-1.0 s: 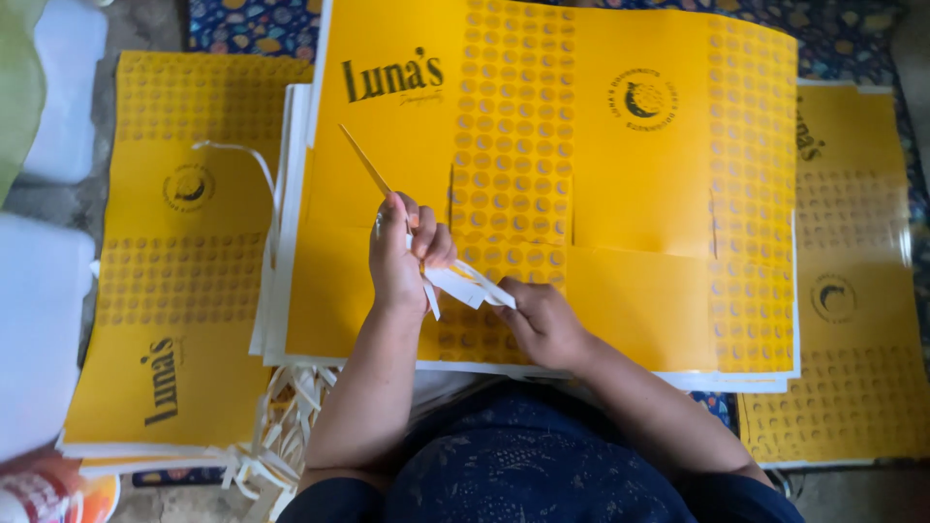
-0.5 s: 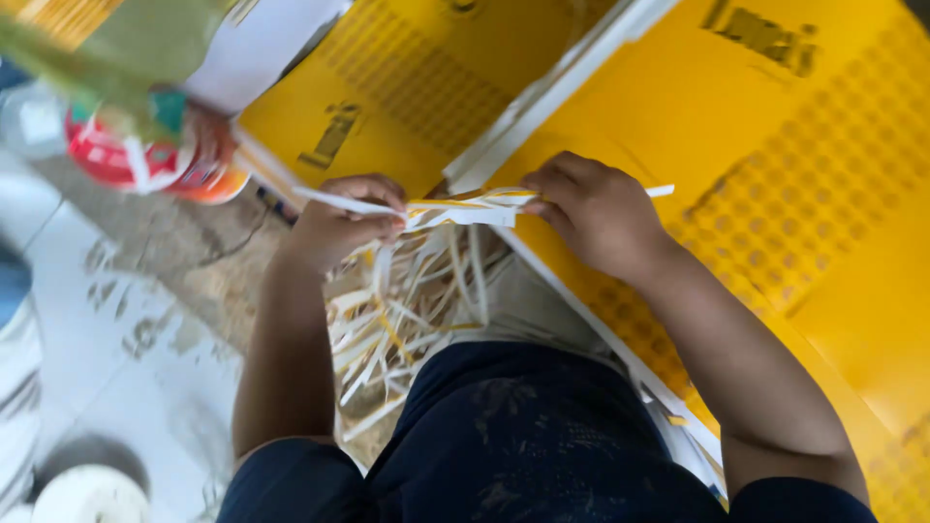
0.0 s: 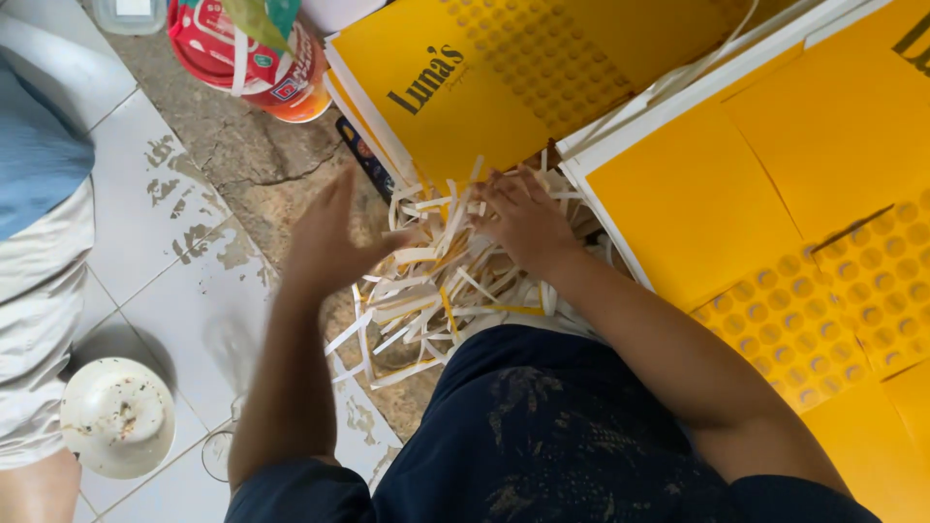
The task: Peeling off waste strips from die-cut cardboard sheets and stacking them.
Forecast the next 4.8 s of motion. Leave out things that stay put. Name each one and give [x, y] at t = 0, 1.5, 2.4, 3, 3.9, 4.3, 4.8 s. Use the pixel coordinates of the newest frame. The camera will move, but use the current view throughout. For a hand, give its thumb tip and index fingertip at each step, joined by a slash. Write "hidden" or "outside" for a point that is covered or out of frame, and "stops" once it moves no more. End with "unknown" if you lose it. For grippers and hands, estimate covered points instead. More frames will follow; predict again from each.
yellow Luna's die-cut cardboard sheet: [865, 138] [865, 138] outside [871, 269] [855, 258] [769, 243] [884, 241]
left hand: [414, 241]/[358, 163] [751, 171]/[790, 131] outside [791, 83]/[820, 30] [719, 43]/[736, 10] [709, 30]/outside [719, 12]/outside
right hand: [472, 236]/[471, 211] [909, 382]/outside outside outside outside outside outside

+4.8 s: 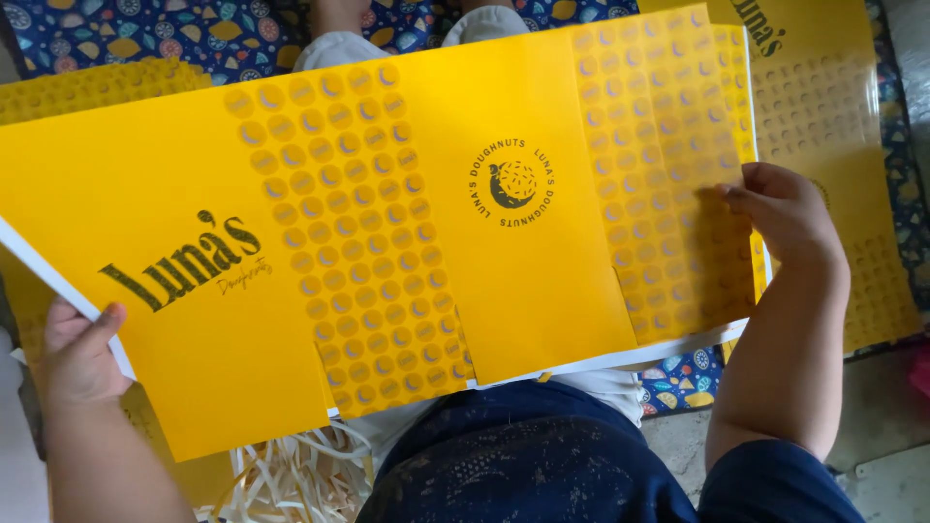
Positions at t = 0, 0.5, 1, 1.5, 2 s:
yellow Luna's die-cut cardboard sheet: [407, 230] [465, 237] [465, 227] [470, 227] [459, 239]
left hand: [122, 305]/[100, 271] [185, 323]/[171, 281] [200, 294]/[185, 246] [199, 298]/[184, 253] [143, 304]/[127, 276]
right hand: [722, 189]/[726, 187] [816, 232]/[828, 219] [890, 188]/[918, 180] [876, 192]/[895, 179] [757, 221]/[776, 186]

